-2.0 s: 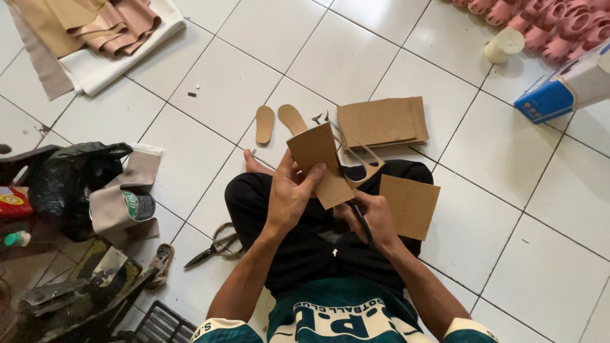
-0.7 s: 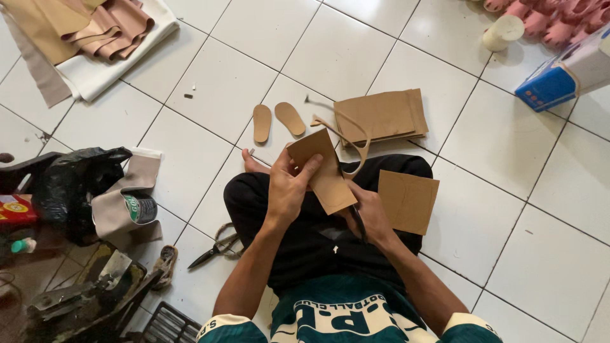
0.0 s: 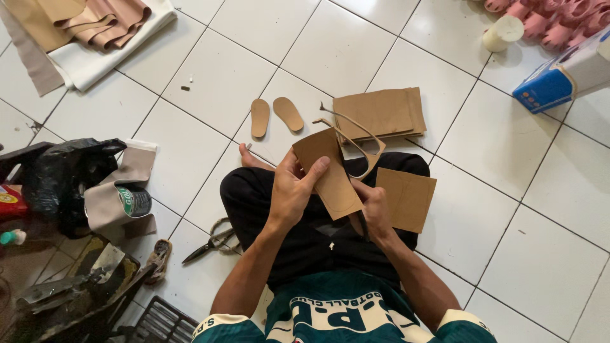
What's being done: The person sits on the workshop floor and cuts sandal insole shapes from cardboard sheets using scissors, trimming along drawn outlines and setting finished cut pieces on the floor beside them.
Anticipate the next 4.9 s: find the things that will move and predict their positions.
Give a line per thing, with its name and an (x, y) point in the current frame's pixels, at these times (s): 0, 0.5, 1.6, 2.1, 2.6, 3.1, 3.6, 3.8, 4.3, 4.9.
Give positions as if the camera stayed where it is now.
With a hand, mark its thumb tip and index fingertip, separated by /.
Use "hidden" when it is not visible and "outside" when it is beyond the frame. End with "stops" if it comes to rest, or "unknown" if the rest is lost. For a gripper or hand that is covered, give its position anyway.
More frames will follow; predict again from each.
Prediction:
brown cardboard insole piece: (329, 173) (332, 184) (335, 193) (334, 199) (334, 199) (329, 197) (325, 194) (315, 192) (293, 152) (299, 163)
black scissors: (360, 215) (348, 179) (356, 194) (355, 192) (358, 191) (359, 189) (365, 193) (361, 194) (338, 168) (340, 165)
left hand: (325, 160)/(321, 148) (326, 160)/(325, 147) (333, 169)/(333, 155) (335, 172)/(337, 160) (338, 173)/(338, 161) (340, 169)/(341, 159) (341, 168)/(338, 159) (330, 171)/(322, 166) (313, 143)/(318, 142) (322, 150)/(301, 126)
right hand: (338, 193)/(337, 176) (336, 195)/(337, 172) (338, 196)/(338, 177) (346, 196)/(342, 186) (347, 192)/(343, 182) (346, 192)/(345, 183) (351, 195)/(348, 183) (350, 198)/(347, 190) (327, 171)/(324, 161) (328, 169)/(329, 153)

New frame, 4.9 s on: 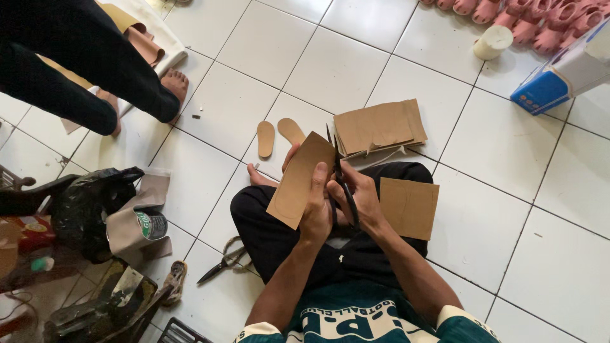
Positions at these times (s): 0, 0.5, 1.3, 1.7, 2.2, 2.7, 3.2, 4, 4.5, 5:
brown cardboard insole piece: (300, 179) (299, 175) (298, 166) (302, 161) (298, 161) (297, 152) (302, 158) (310, 145) stops
black scissors: (340, 179) (345, 179) (352, 181) (350, 178) (349, 181) (346, 180) (349, 183) (353, 182) stops
left hand: (321, 166)/(300, 145) (321, 166)/(306, 141) (321, 163)/(311, 134) (319, 160)/(320, 151) (320, 160)/(323, 152) (317, 152)/(317, 147) (323, 158)/(326, 156) (329, 151)/(324, 146) (332, 156)/(329, 156) (333, 154)/(332, 154)
right hand: (329, 183)/(330, 168) (334, 184)/(332, 163) (338, 189)/(338, 180) (336, 183)/(335, 166) (337, 186)/(335, 173) (334, 187)/(335, 182) (338, 187)/(336, 177) (341, 187)/(340, 180) stops

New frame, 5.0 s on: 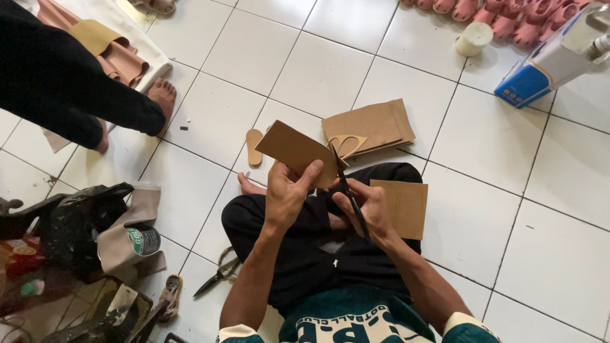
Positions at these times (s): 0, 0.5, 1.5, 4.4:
brown cardboard insole piece: (297, 152) (295, 150) (307, 150) (280, 150)
black scissors: (346, 187) (341, 187) (348, 190) (312, 175)
left hand: (319, 161)/(319, 160) (311, 156)/(307, 150) (303, 170)/(294, 156) outside
right hand: (333, 194)/(332, 187) (330, 195)/(327, 183) (335, 191)/(334, 191) (307, 177)/(297, 183)

